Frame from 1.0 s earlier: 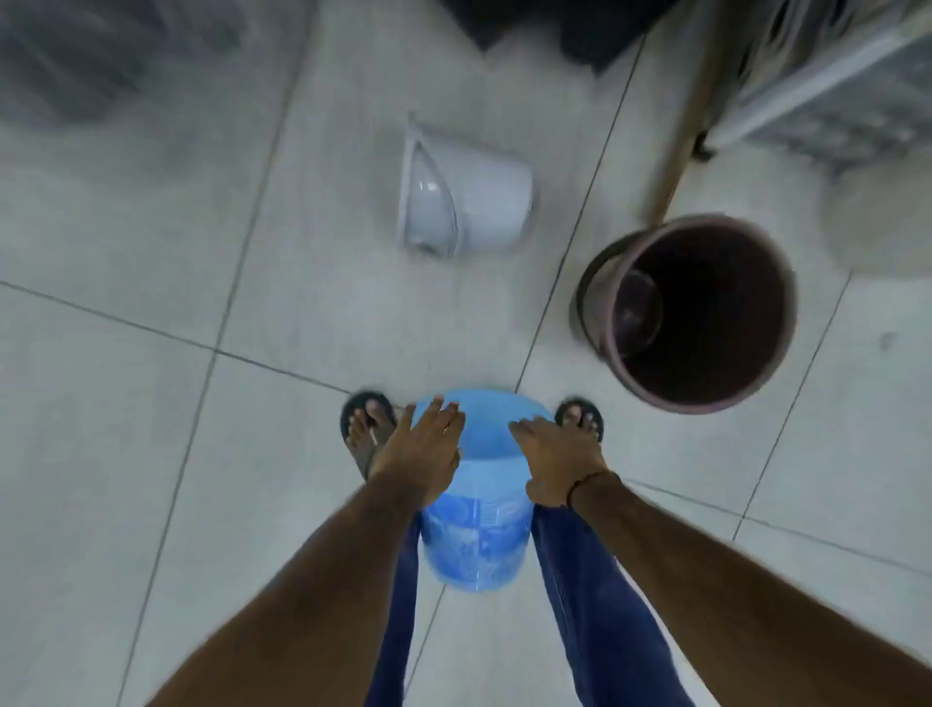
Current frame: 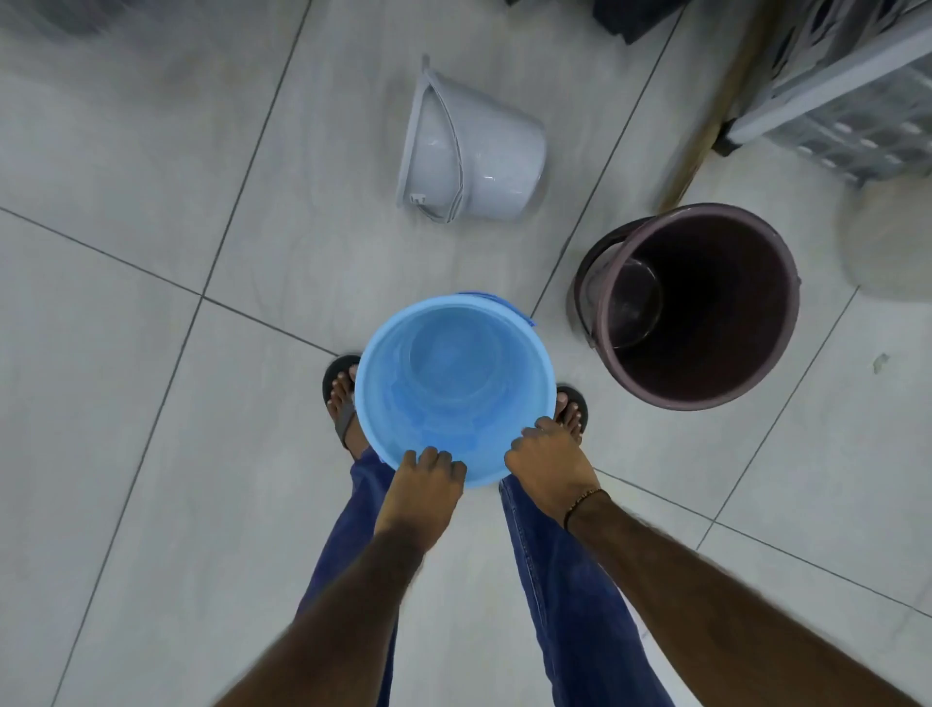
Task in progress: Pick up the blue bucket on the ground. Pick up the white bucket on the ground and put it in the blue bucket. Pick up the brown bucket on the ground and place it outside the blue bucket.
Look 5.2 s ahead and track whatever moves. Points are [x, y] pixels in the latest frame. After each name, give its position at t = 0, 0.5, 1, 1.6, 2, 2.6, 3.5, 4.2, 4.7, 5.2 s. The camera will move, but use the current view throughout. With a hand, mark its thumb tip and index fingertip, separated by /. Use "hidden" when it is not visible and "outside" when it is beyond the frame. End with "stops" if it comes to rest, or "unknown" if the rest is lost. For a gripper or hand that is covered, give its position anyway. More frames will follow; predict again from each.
blue plastic bucket: [454, 389] [475, 417] [475, 417] [475, 417] [475, 417] [475, 417] [461, 395] [473, 390] [684, 289] [650, 328]
small white bucket: [470, 150] [470, 150] [445, 130] [430, 143] [442, 167] [430, 384] [455, 408] [496, 428] [926, 313] [759, 317]
left hand: [439, 501]/[440, 482] [434, 309]/[422, 285] [397, 175]/[414, 167] [400, 227]/[411, 216] [387, 246]/[406, 235] [390, 622]/[409, 564] [385, 414]/[344, 391] [366, 456]/[366, 466] [871, 311]/[768, 299] [692, 288]/[665, 301]
right hand: [537, 468]/[529, 472] [538, 270]/[500, 223] [434, 109]/[431, 111] [479, 209]/[467, 196] [499, 204]/[487, 213] [621, 527]/[575, 512] [513, 410]/[546, 365] [607, 431]/[605, 391] outside [840, 339]/[841, 322]

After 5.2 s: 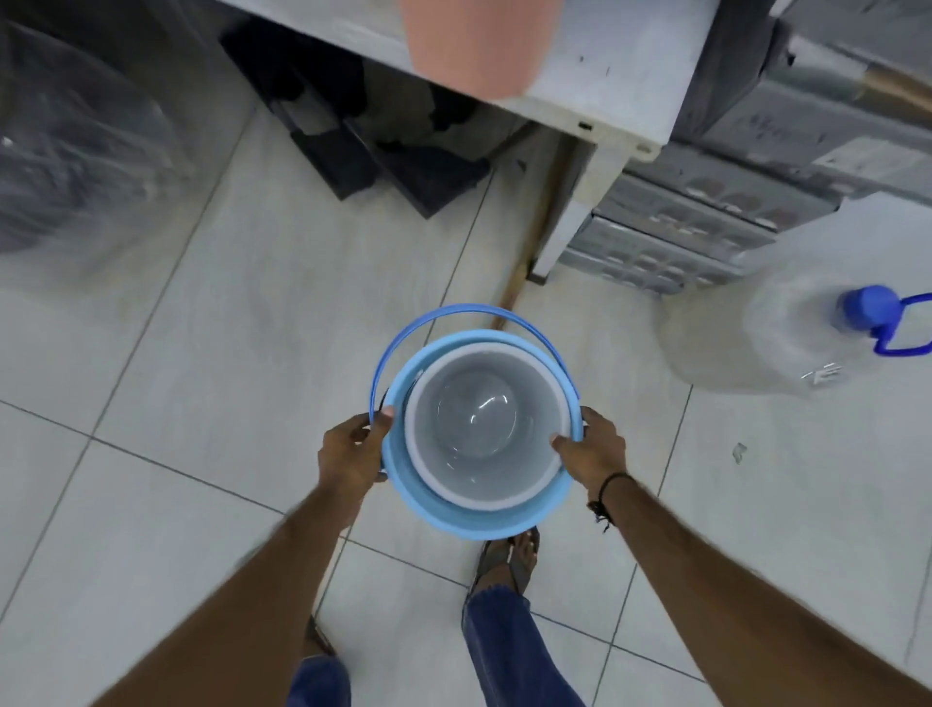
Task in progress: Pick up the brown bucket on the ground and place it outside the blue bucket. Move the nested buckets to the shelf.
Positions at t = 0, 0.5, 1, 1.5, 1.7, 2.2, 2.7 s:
blue plastic bucket: [482, 436] [484, 442] [431, 452] outside hidden hidden outside
small white bucket: [486, 426] [484, 432] [393, 471] hidden hidden hidden hidden
left hand: [393, 408]/[390, 419] [403, 439]/[387, 426] [301, 502]/[295, 483] unknown
right hand: [555, 440]/[561, 424] [544, 441]/[572, 416] [456, 479]/[490, 473] unknown

